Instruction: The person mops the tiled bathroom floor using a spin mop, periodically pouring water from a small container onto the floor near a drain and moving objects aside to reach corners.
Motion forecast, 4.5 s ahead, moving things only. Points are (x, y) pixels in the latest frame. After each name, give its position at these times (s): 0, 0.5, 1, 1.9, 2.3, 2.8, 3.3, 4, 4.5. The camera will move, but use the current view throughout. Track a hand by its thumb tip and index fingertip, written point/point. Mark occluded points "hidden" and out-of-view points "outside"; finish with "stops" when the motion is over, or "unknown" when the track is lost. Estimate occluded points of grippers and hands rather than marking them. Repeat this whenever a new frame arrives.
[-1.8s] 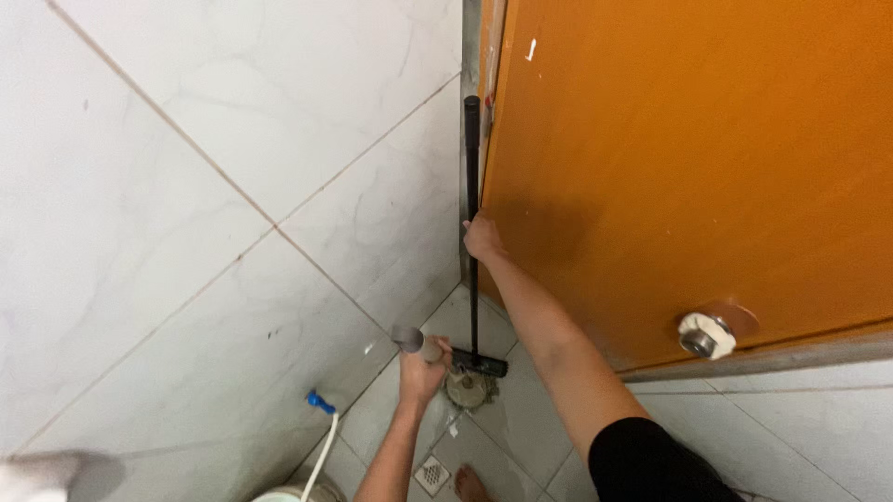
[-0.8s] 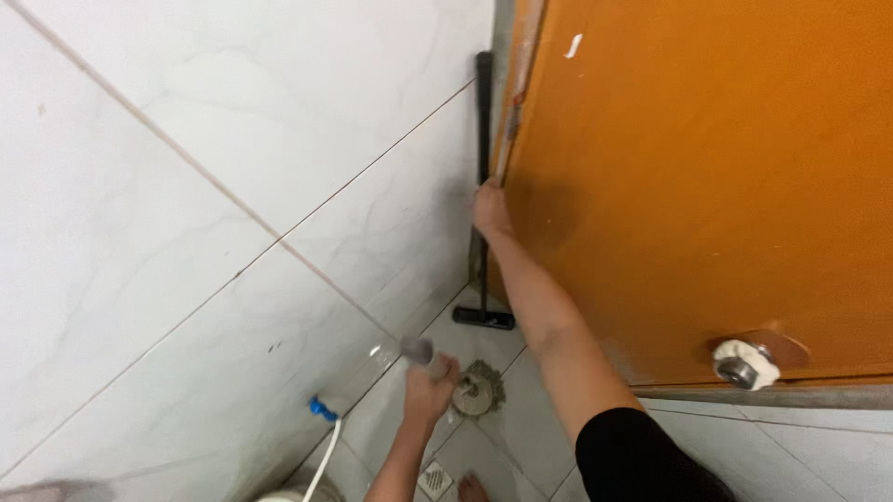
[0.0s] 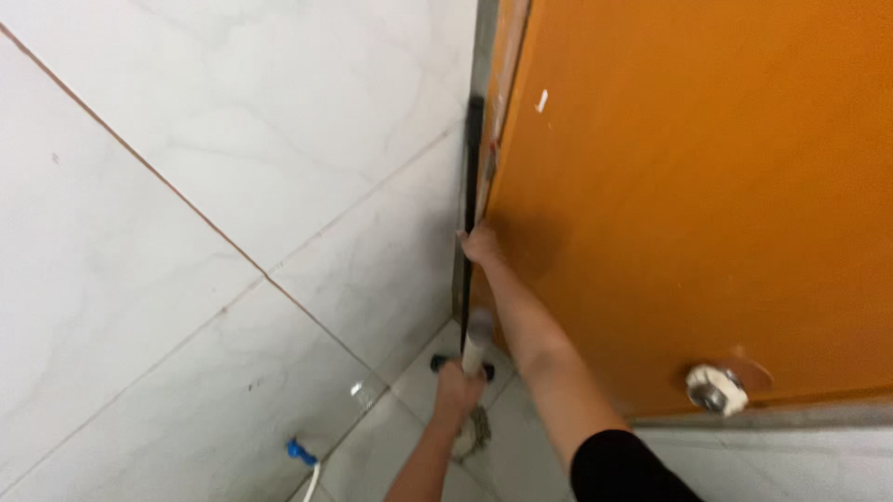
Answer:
spin mop with beige handle: (472, 371) (513, 396) outside (506, 492) outside outside outside outside outside
black long-handled floor brush: (467, 244) (463, 412) stops
beige mop bucket with black wringer: hidden outside outside outside outside (485, 477) (448, 470) stops
left hand: (478, 373)/(476, 375) (529, 410)/(516, 397) outside (477, 473)/(474, 492) outside outside outside outside outside
right hand: (465, 231)/(481, 228) (644, 434)/(662, 412) outside outside outside outside/(462, 496) outside outside outside

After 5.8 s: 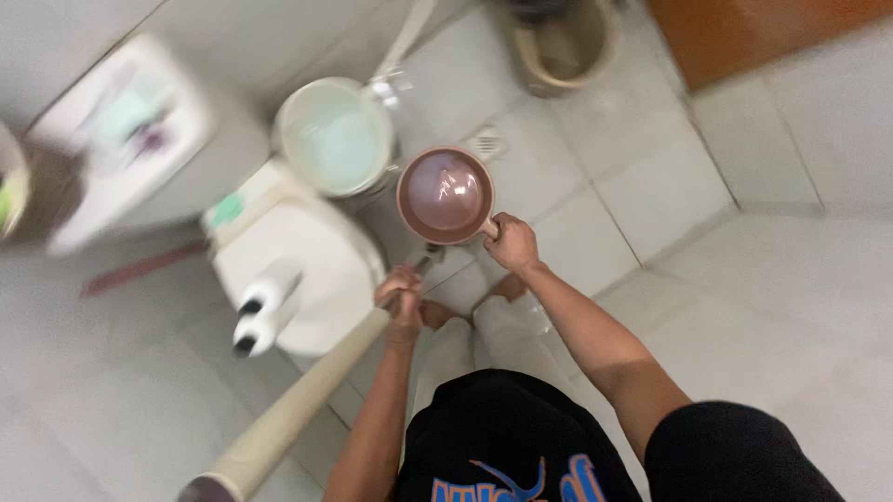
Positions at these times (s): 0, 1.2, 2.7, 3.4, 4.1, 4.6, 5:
spin mop with beige handle: (398, 296) (603, 194) (572, 223) (422, 301) (393, 299) (406, 302) (489, 272)
pink water dipper: (446, 197) (846, 226) (837, 216) (312, 196) (268, 228) stops
left hand: (415, 289)/(410, 295) (604, 198)/(595, 199) (579, 230)/(569, 234) (442, 288)/(444, 284) (412, 286)/(411, 281) (424, 292)/(423, 285) (495, 293)/(509, 275)
right hand: (488, 241)/(494, 225) (738, 253)/(733, 254) (754, 257)/(737, 251) (387, 224)/(388, 207) (336, 263)/(349, 249) (348, 257)/(357, 243) (512, 224)/(518, 230)

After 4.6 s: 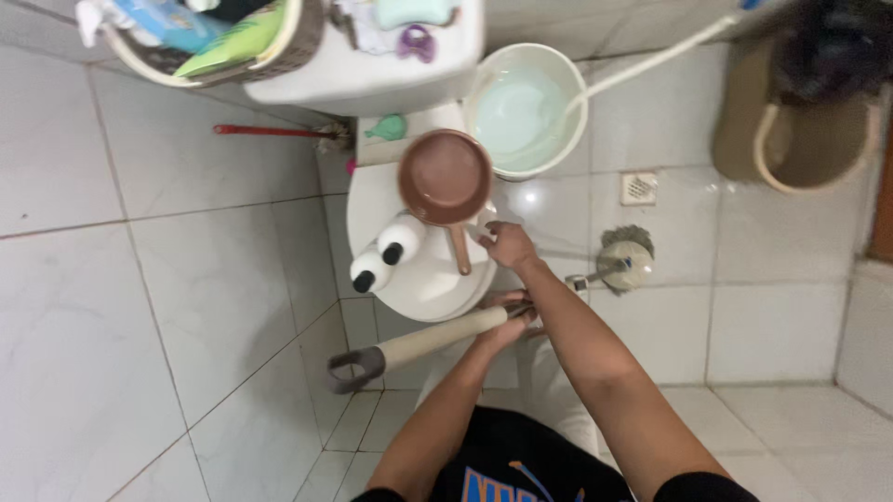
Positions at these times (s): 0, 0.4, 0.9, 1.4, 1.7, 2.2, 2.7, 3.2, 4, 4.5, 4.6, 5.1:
spin mop with beige handle: (511, 311) (635, 342) (723, 414) (770, 395) (775, 420) (760, 437) (718, 350) (724, 337) (743, 307) (706, 357) (720, 350) (664, 381)
left hand: (534, 311)/(536, 304) (662, 381)/(689, 374) outside (808, 492)/outside (745, 350)/(768, 335) (706, 348)/(705, 335) (692, 327)/(685, 317) (717, 320)/(715, 309) (739, 295)/(753, 283) (694, 329)/(714, 312) (707, 325)/(723, 310) (655, 353)/(669, 332)
right hand: (479, 238)/(489, 227) (669, 300)/(663, 305) (672, 339)/(668, 337) (730, 332)/(719, 329) (786, 427)/(754, 413) (734, 443)/(722, 433) (762, 422)/(767, 400) (755, 391)/(757, 390) (767, 359)/(744, 354) (738, 425)/(707, 409) (758, 418)/(731, 400) (691, 457)/(668, 444)

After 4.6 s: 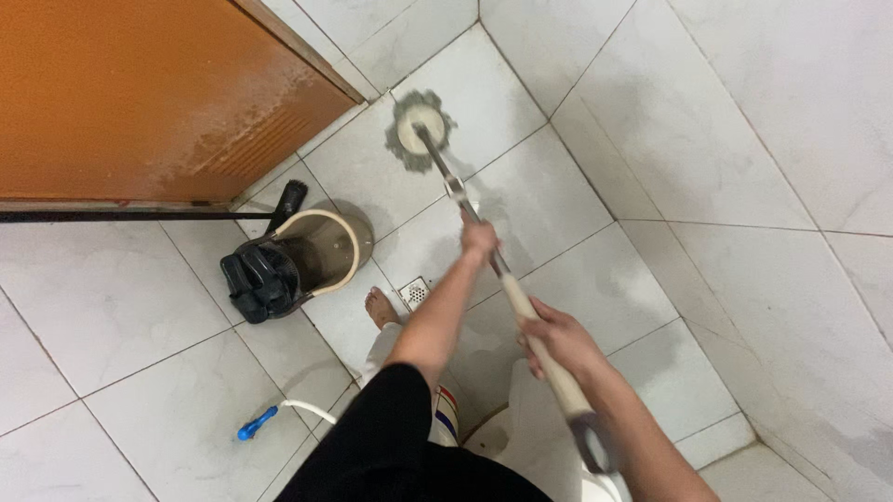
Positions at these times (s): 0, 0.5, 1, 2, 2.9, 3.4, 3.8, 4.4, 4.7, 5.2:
spin mop with beige handle: (497, 262) (550, 319) (488, 245) (502, 200) (502, 195) (552, 249) (575, 283) (602, 267) (574, 253) (488, 193)
left hand: (488, 224)/(469, 210) (537, 275)/(512, 261) (481, 208)/(462, 193) (496, 173)/(483, 164) (530, 196)/(514, 187) (579, 239)/(574, 235) (583, 255)/(581, 250) (640, 266)/(591, 250) (608, 257)/(567, 240) (510, 201)/(501, 203)
right hand: (523, 329)/(528, 302) (592, 402)/(600, 365) (510, 304)/(518, 280) (596, 331)/(589, 293) (593, 321)/(582, 299) (674, 412)/(664, 384) (695, 467)/(689, 434) (769, 437)/(748, 381) (708, 413)/(693, 364) (550, 329)/(543, 306)

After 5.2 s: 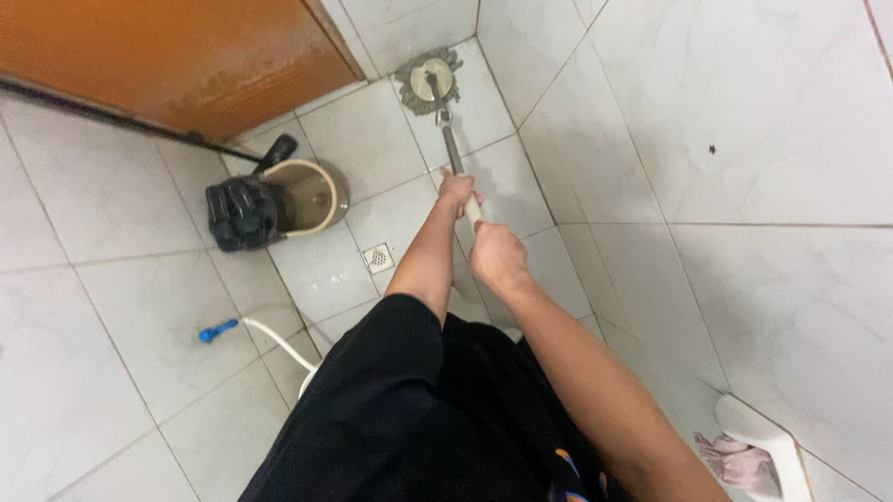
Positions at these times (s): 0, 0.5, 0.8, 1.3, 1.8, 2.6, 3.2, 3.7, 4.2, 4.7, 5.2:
spin mop with beige handle: (455, 162) (527, 241) (510, 221) (468, 122) (532, 204) (497, 134) (543, 190) (564, 217) (554, 174) (551, 182) (516, 149)
left hand: (472, 178)/(465, 180) (537, 245)/(541, 249) (517, 226)/(518, 229) (488, 134)/(491, 142) (553, 208)/(554, 204) (512, 149)/(501, 142) (564, 213)/(563, 218) (578, 227)/(562, 221) (582, 200)/(575, 196) (580, 212)/(557, 202) (536, 175)/(530, 171)
right hand: (480, 256)/(479, 241) (577, 345)/(578, 324) (548, 316)/(548, 296) (492, 191)/(496, 181) (586, 291)/(587, 281) (537, 210)/(536, 205) (610, 284)/(605, 266) (631, 313)/(626, 291) (635, 258)/(625, 244) (614, 282)/(615, 262) (565, 234)/(566, 219)

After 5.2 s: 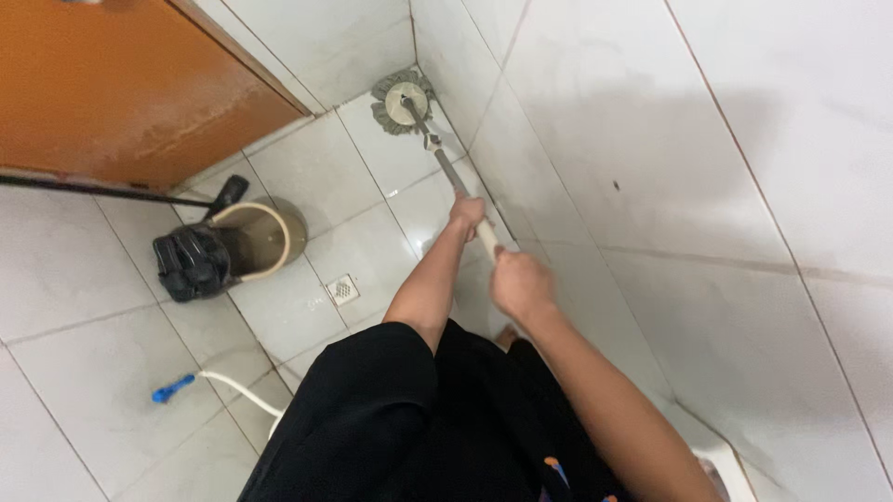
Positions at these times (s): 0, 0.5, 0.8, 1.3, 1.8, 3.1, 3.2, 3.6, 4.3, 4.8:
spin mop with beige handle: (456, 184) (500, 260) (486, 226) (463, 160) (521, 258) (469, 166) (472, 187) (511, 267) (443, 168) (421, 134)
left hand: (483, 203)/(479, 197) (515, 264)/(495, 251) (500, 241)/(472, 223) (488, 182)/(461, 168) (542, 275)/(506, 251) (493, 186)/(478, 179) (495, 205)/(482, 199) (535, 269)/(521, 261) (454, 178)/(443, 149) (451, 136)/(445, 124)
right hand: (503, 272)/(505, 255) (542, 366)/(547, 337) (529, 337)/(534, 307) (514, 245)/(515, 225) (573, 368)/(579, 336) (527, 246)/(522, 225) (528, 273)/(526, 253) (582, 365)/(574, 345) (455, 142)/(451, 110) (406, 98)/(399, 60)

